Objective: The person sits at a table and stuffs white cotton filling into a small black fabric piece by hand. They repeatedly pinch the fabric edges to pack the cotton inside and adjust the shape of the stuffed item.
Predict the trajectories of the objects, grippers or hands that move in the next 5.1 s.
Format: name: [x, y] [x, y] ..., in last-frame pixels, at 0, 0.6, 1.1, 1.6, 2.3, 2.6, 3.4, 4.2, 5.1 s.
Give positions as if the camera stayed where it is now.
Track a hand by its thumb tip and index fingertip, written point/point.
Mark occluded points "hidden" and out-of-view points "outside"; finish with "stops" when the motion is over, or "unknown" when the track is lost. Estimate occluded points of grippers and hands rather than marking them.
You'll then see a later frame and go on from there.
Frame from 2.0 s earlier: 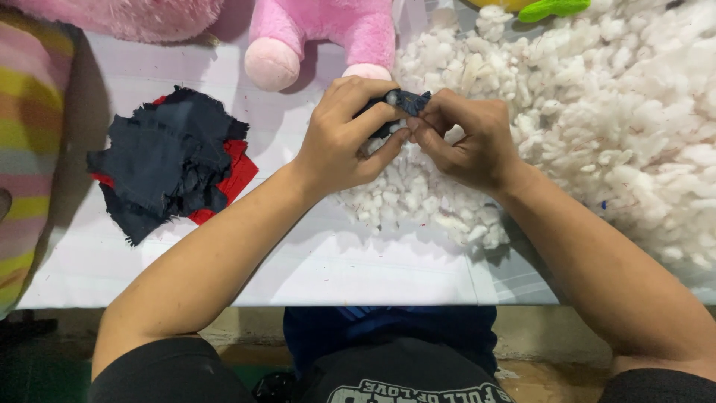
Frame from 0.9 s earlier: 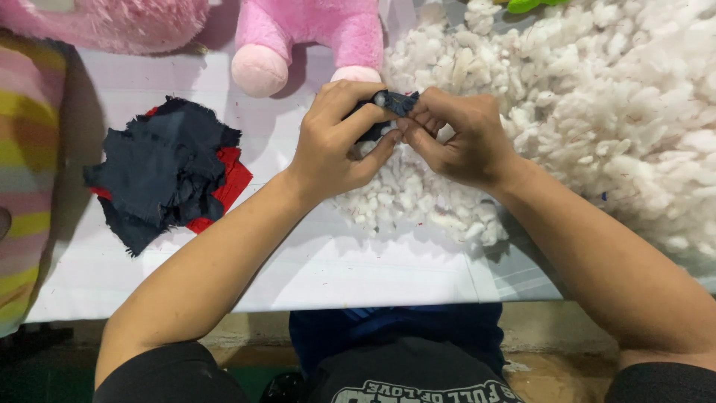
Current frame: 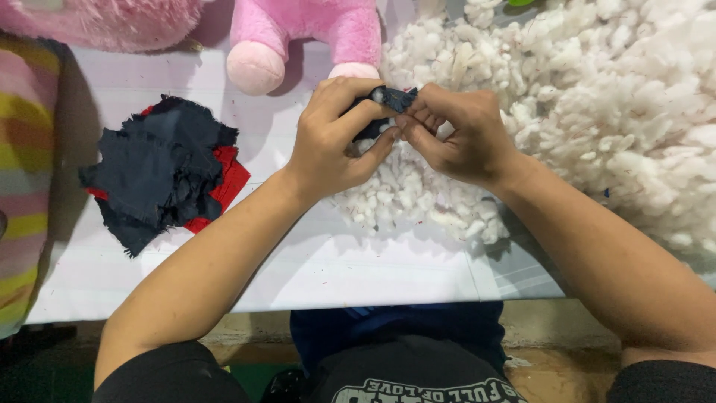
left hand: [395, 122]/[391, 115] [391, 118]/[390, 120] [387, 116]/[388, 121] [395, 116]/[392, 120] [394, 117]/[391, 122] [395, 117]/[392, 121] [384, 118]/[386, 125] [387, 118]/[387, 123] [382, 108]/[385, 108]
right hand: [404, 121]/[413, 129] [402, 114]/[406, 134] [403, 116]/[408, 135] [402, 110]/[410, 133] [404, 113]/[412, 135] [403, 111]/[411, 135] [403, 120]/[409, 137] [400, 119]/[407, 134] [398, 116]/[403, 106]

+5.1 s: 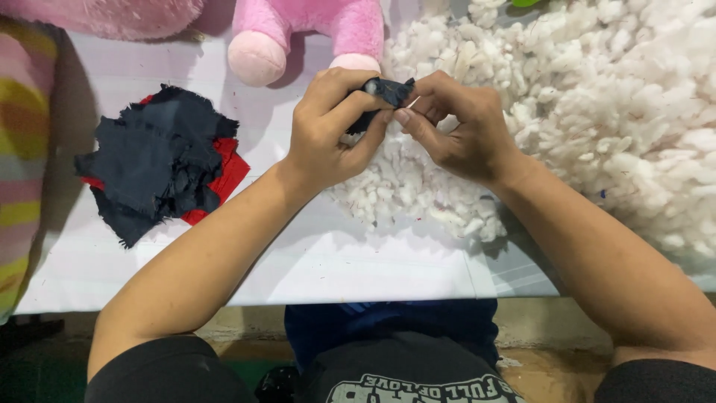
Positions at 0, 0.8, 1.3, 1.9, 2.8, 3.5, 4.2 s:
small black fabric piece: [381, 94] [382, 104] [389, 92] [387, 92] [396, 85] [397, 115] [395, 95]
left hand: [386, 103]/[389, 102] [387, 114]/[353, 74] [397, 114]/[368, 49] [395, 117]/[403, 113] [387, 100]/[374, 22] [375, 111]/[404, 92] [399, 99]/[381, 54]
right hand: [401, 111]/[406, 101] [410, 103]/[414, 97] [417, 91]/[433, 88] [433, 91]/[416, 87] [438, 80]/[437, 71] [424, 93]/[421, 92] [436, 76]/[435, 78]

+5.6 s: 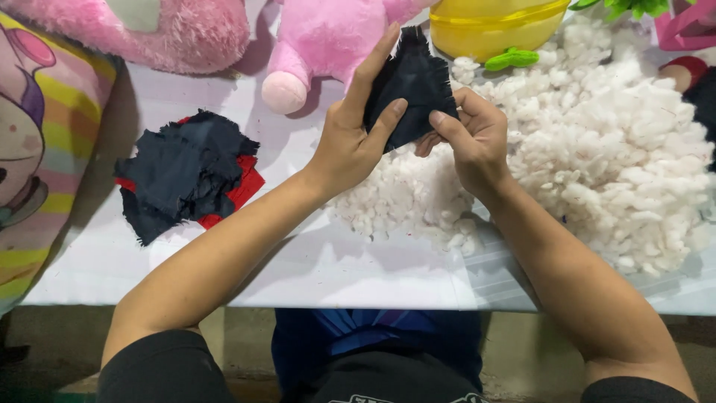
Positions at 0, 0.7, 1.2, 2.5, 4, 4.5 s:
small black fabric piece: [411, 90] [396, 90] [404, 95] [466, 250] [449, 248] [421, 148]
left hand: [401, 101]/[390, 38] [403, 116]/[412, 90] [391, 128]/[388, 93] [437, 255]/[437, 256] [426, 247]/[428, 249] [404, 144]/[408, 142]
right hand: [432, 115]/[432, 118] [447, 105]/[430, 109] [439, 114]/[427, 130] [450, 251]/[474, 192] [436, 243]/[444, 231] [435, 221]/[445, 209]

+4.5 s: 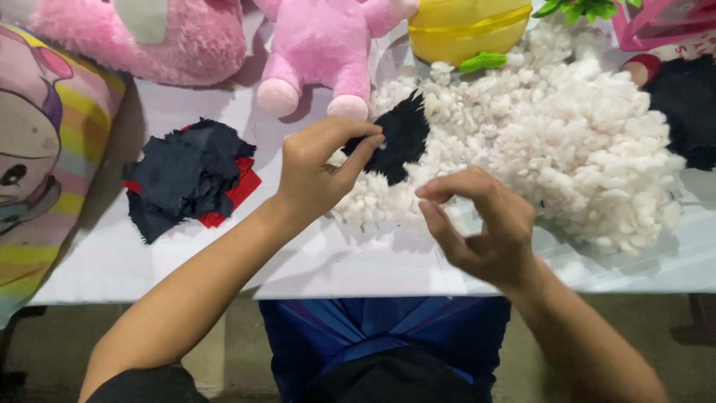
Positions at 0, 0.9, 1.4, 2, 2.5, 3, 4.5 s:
small black fabric piece: [397, 137] [401, 123] [398, 127] [400, 129] [403, 123] [399, 124] [388, 125]
left hand: [382, 134]/[385, 132] [390, 139]/[397, 118] [387, 140]/[394, 132] [387, 144]/[392, 142] [382, 137]/[384, 136] [387, 139]/[393, 140] [402, 155]/[409, 156]
right hand: [413, 201]/[421, 189] [400, 137]/[408, 138] [395, 142]/[403, 143] [397, 145]/[406, 144] [403, 139]/[408, 144] [393, 149]/[406, 143] [400, 154]/[399, 162]

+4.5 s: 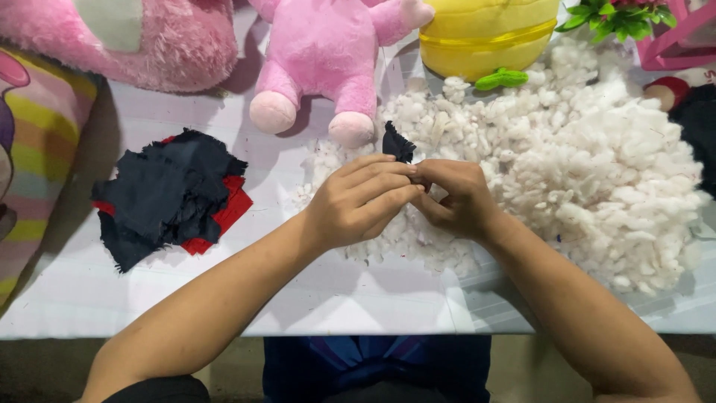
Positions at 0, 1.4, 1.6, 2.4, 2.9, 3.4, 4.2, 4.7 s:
left hand: [416, 191]/[423, 192] [414, 188]/[415, 191] [413, 187]/[414, 190] [411, 187]/[417, 188] [412, 186]/[416, 187] [411, 187]/[415, 187] [397, 171]/[407, 169] [390, 161]/[404, 160]
right hand: [409, 179]/[407, 188] [406, 180]/[403, 185] [405, 180]/[403, 186] [401, 182]/[405, 187] [402, 182]/[409, 188] [402, 183]/[410, 190] [422, 159]/[422, 171] [416, 167]/[417, 159]

